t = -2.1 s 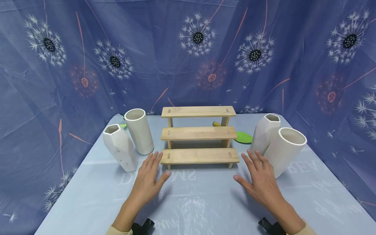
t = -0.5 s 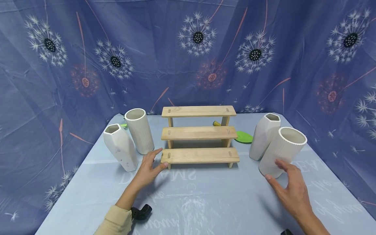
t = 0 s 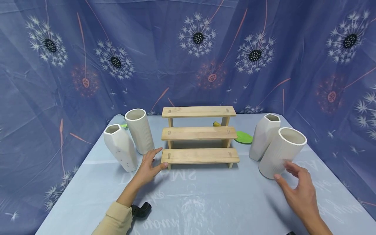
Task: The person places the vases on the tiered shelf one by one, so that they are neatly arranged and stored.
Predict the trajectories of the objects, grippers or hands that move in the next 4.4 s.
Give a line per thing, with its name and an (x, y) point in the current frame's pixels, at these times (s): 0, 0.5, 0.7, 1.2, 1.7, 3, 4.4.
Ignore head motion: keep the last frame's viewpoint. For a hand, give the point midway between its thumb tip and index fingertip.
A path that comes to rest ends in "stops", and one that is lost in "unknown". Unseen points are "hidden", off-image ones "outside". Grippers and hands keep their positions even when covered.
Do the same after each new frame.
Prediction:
white ribbed cylindrical vase: (283, 153) (283, 153) (283, 153) (283, 153) (282, 153) (282, 152) (269, 156)
right hand: (285, 171) (290, 169) (290, 168) (285, 164) (284, 161) (282, 161) (267, 165)

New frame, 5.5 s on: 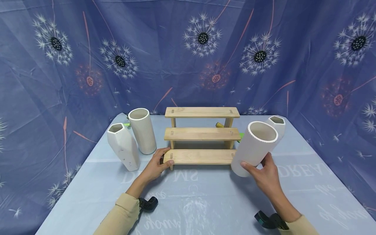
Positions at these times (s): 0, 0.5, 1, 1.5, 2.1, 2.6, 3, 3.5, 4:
white ribbed cylindrical vase: (254, 149) (246, 143) (240, 140) (235, 138) (229, 137) (226, 136) stops
right hand: (251, 156) (243, 150) (237, 146) (233, 143) (228, 142) (225, 142) stops

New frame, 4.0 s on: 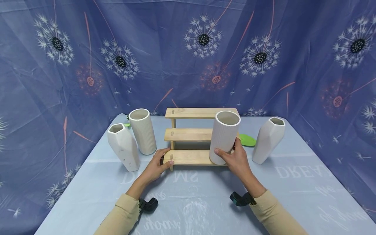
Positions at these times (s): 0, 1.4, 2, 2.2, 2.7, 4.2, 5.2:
right hand: (224, 143) (237, 151) (239, 154) (239, 155) (238, 156) stops

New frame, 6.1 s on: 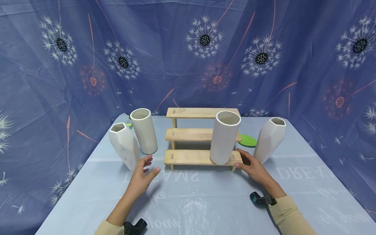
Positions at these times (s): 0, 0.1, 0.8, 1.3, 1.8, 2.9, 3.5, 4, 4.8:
left hand: (155, 163) (153, 164) (137, 165) (127, 165) (121, 163) (125, 155) (126, 153) (127, 152) (131, 153)

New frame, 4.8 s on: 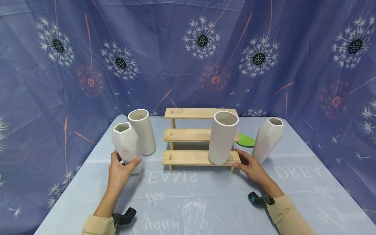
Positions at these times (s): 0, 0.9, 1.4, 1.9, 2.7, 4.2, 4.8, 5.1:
white faceted vase: (128, 147) (147, 140) (158, 138) (170, 135) (182, 135) (188, 135) stops
left hand: (129, 154) (149, 148) (159, 145) (171, 144) (183, 142) (188, 142) (177, 146) (170, 148)

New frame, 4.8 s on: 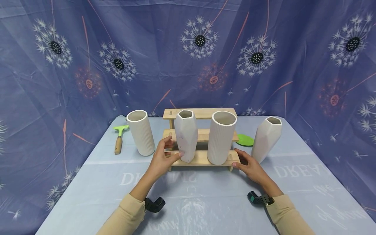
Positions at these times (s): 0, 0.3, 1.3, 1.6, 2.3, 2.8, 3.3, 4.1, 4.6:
left hand: (176, 146) (169, 148) (141, 145) (137, 143) (137, 138) (140, 136) stops

